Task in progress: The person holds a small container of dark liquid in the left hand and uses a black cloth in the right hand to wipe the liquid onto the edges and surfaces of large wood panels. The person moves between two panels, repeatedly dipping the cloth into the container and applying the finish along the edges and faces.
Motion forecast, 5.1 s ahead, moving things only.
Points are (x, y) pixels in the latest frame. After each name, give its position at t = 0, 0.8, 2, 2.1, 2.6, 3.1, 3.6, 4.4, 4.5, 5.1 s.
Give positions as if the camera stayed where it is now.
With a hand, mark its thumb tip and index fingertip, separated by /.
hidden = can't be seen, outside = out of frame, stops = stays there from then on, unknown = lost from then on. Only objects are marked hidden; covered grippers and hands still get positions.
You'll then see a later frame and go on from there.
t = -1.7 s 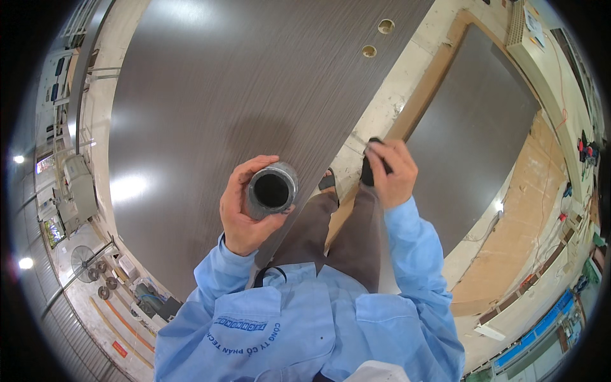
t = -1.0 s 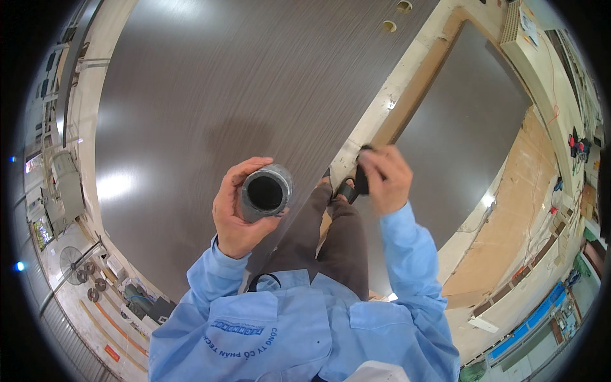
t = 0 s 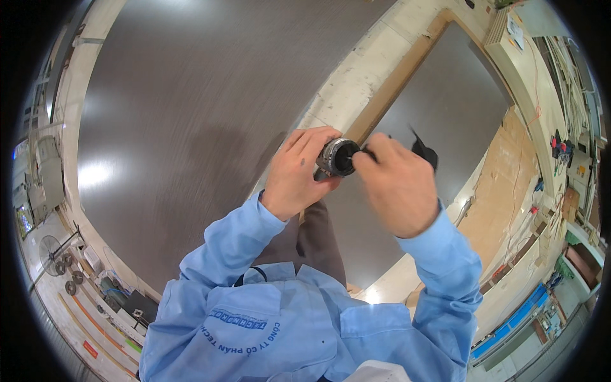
small jar of dark liquid: (338, 158) (328, 151) (259, 156) (255, 160) (247, 166) (242, 179) (229, 186) (198, 210) (195, 213) (193, 223)
black cloth: (424, 156) (398, 193) (348, 100) (335, 124) (334, 127) (331, 125) (308, 147) (296, 175) (288, 195) (288, 186)
thin applicator brush: (357, 157) (363, 158) (345, 76) (318, 104) (329, 103) (323, 102) (296, 131) (273, 175) (271, 180) (280, 164)
left hand: (335, 174)/(338, 137) (329, 169)/(325, 132) (267, 175)/(254, 133) (264, 178)/(250, 135) (259, 183)/(241, 138) (258, 194)/(232, 151) (248, 200)/(219, 160) (214, 225)/(187, 189) (212, 227)/(185, 190) (210, 236)/(182, 203)
right hand: (368, 174)/(369, 167) (386, 170)/(387, 162) (350, 86)/(350, 82) (334, 102)/(333, 100) (329, 111)/(329, 108) (323, 118)/(323, 115) (305, 143)/(304, 138) (300, 160)/(295, 155) (293, 171)/(287, 167) (285, 183)/(282, 179)

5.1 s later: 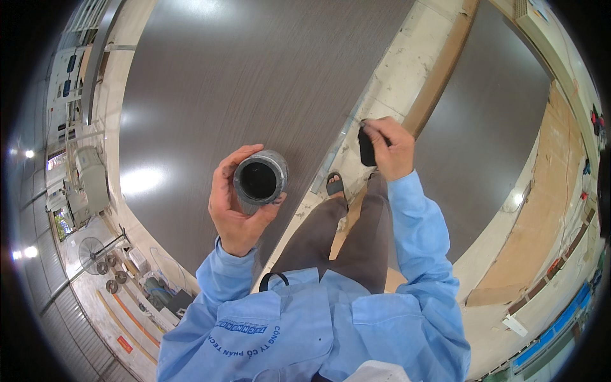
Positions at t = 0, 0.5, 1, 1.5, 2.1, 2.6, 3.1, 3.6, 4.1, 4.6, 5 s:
small jar of dark liquid: (260, 179) (246, 206) (250, 227) (255, 239) (247, 246) (237, 249) (231, 254) (224, 255) (223, 263) (223, 274) (226, 278)
black cloth: (369, 146) (350, 192) (342, 198) (355, 174) (326, 222) (333, 210) (324, 217) (316, 232) (318, 222) (305, 251) (305, 252)
thin applicator brush: (359, 121) (331, 179) (337, 163) (343, 147) (308, 206) (328, 186) (311, 201) (312, 202) (314, 203) (294, 234) (295, 237)
left hand: (281, 196)/(247, 152) (265, 221)/(236, 183) (269, 239)/(239, 204) (273, 249)/(241, 218) (264, 256)/(234, 227) (254, 261)/(224, 230) (248, 264)/(219, 235) (240, 266)/(212, 238) (237, 273)/(212, 249) (236, 282)/(213, 261) (240, 287)/(217, 266)
right hand: (366, 143)/(362, 139) (349, 174)/(347, 168) (342, 175)/(341, 169) (347, 173)/(346, 168) (326, 195)/(323, 191) (332, 200)/(330, 195) (324, 202)/(323, 198) (314, 220)/(313, 217) (318, 219)/(318, 216) (306, 233)/(304, 230) (302, 237)/(302, 234)

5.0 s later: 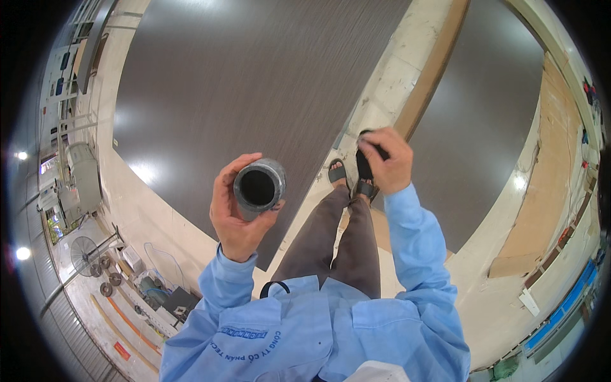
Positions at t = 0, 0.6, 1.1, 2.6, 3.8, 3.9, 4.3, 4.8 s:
small jar of dark liquid: (259, 186) (265, 204) (286, 196) (358, 182) (353, 178) (338, 184) (278, 209) (269, 213)
black cloth: (368, 157) (364, 160) (382, 187) (439, 189) (431, 172) (419, 202) (381, 131) (364, 143)
thin applicator brush: (353, 137) (356, 155) (358, 171) (384, 185) (384, 183) (390, 184) (372, 102) (353, 117)
left hand: (281, 203)/(247, 160) (285, 217)/(251, 179) (300, 209)/(274, 174) (362, 201)/(351, 162) (357, 197)/(340, 161) (344, 199)/(324, 163) (296, 218)/(268, 186) (288, 223)/(254, 191)
right hand: (362, 135)/(364, 129) (357, 151)/(358, 145) (371, 175)/(370, 169) (414, 194)/(412, 186) (419, 192)/(414, 185) (409, 186)/(413, 176) (380, 112)/(379, 108) (360, 133)/(360, 131)

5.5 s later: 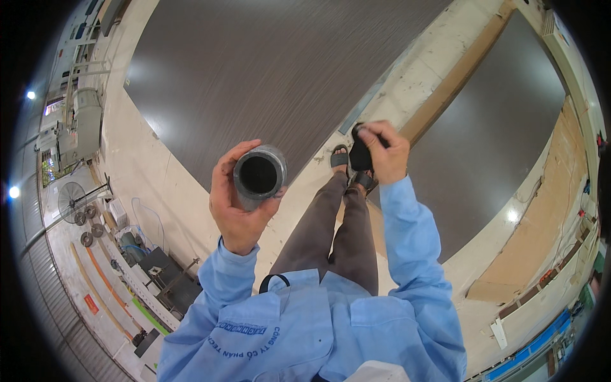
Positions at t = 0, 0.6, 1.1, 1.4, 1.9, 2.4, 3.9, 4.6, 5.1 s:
small jar of dark liquid: (260, 173) (251, 182) (235, 189) (231, 191) (227, 193) (224, 197) (223, 205) (225, 243) (219, 248)
black cloth: (363, 150) (348, 171) (360, 154) (353, 168) (343, 169) (333, 188) (316, 210) (298, 220) (300, 218)
thin applicator brush: (356, 125) (327, 152) (356, 125) (351, 144) (337, 144) (323, 163) (301, 192) (282, 210) (296, 198)
left hand: (281, 190)/(246, 148) (273, 198)/(235, 155) (254, 205)/(219, 165) (250, 207)/(217, 168) (246, 209)/(214, 170) (243, 212)/(212, 174) (241, 218)/(213, 186) (241, 252)/(212, 229) unknown
right hand: (357, 137)/(357, 135) (340, 154)/(341, 150) (357, 143)/(359, 141) (354, 150)/(357, 146) (342, 162)/(345, 159) (333, 169)/(333, 165) (314, 192)/(315, 189) (294, 207)/(294, 204) (301, 205)/(301, 202)

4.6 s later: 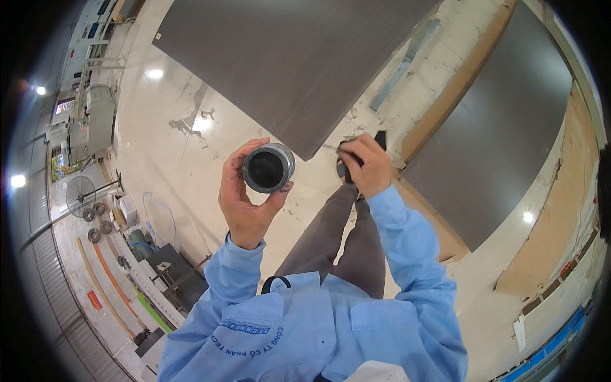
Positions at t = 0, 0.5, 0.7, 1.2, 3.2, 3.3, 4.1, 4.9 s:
small jar of dark liquid: (269, 168) (257, 183) (252, 188) (239, 190) (211, 206) (210, 206) (181, 172) (185, 94)
black cloth: (353, 160) (355, 159) (341, 178) (344, 179) (400, 278) (401, 277) (440, 68) (512, 35)
thin applicator brush: (333, 149) (350, 134) (326, 157) (334, 152) (411, 262) (412, 259) hidden hidden
right hand: (347, 146)/(349, 140) (357, 143)/(357, 139) (342, 157)/(340, 152) (340, 166)/(342, 162) (405, 268)/(407, 269) (406, 265)/(408, 266) (451, 64)/(451, 61) (511, 21)/(514, 23)

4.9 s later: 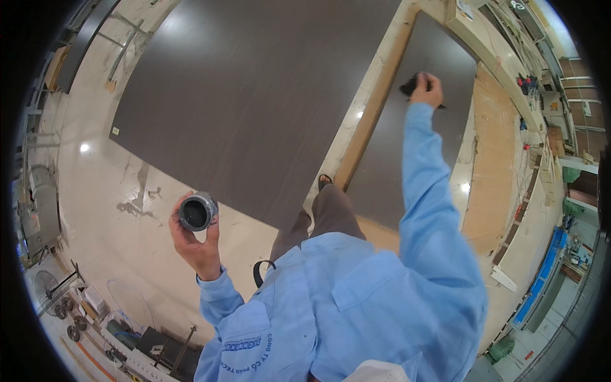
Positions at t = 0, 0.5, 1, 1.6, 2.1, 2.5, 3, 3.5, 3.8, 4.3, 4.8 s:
small jar of dark liquid: (198, 211) (206, 163) (226, 112) (235, 99) (229, 119) (217, 187) (202, 272) (191, 281) (190, 287) (141, 287) (94, 239)
black cloth: (411, 87) (405, 54) (364, 39) (410, 21) (412, 138) (389, 161) (383, 157) (304, 121) (241, 190) (187, 143) (154, 81)
thin applicator brush: hidden hidden hidden hidden (429, 129) (400, 148) hidden hidden hidden hidden (158, 90)
left hand: (214, 217)/(183, 199) (222, 168)/(189, 150) (244, 120)/(207, 98) (251, 108)/(215, 83) (248, 124)/(208, 108) (233, 192)/(195, 178) (216, 271)/(187, 267) (203, 278)/(180, 279) (200, 283)/(181, 287) (146, 285)/(135, 286) (98, 238)/(89, 239)
right hand: (411, 75)/(413, 75) (409, 48)/(409, 46) (377, 36)/(376, 34) (417, 25)/(417, 24) (417, 127)/(417, 131) (396, 151)/(396, 152) (392, 142)/(385, 140) (303, 104)/(304, 100) (237, 183)/(233, 181) (194, 128)/(194, 123) (160, 92)/(159, 88)

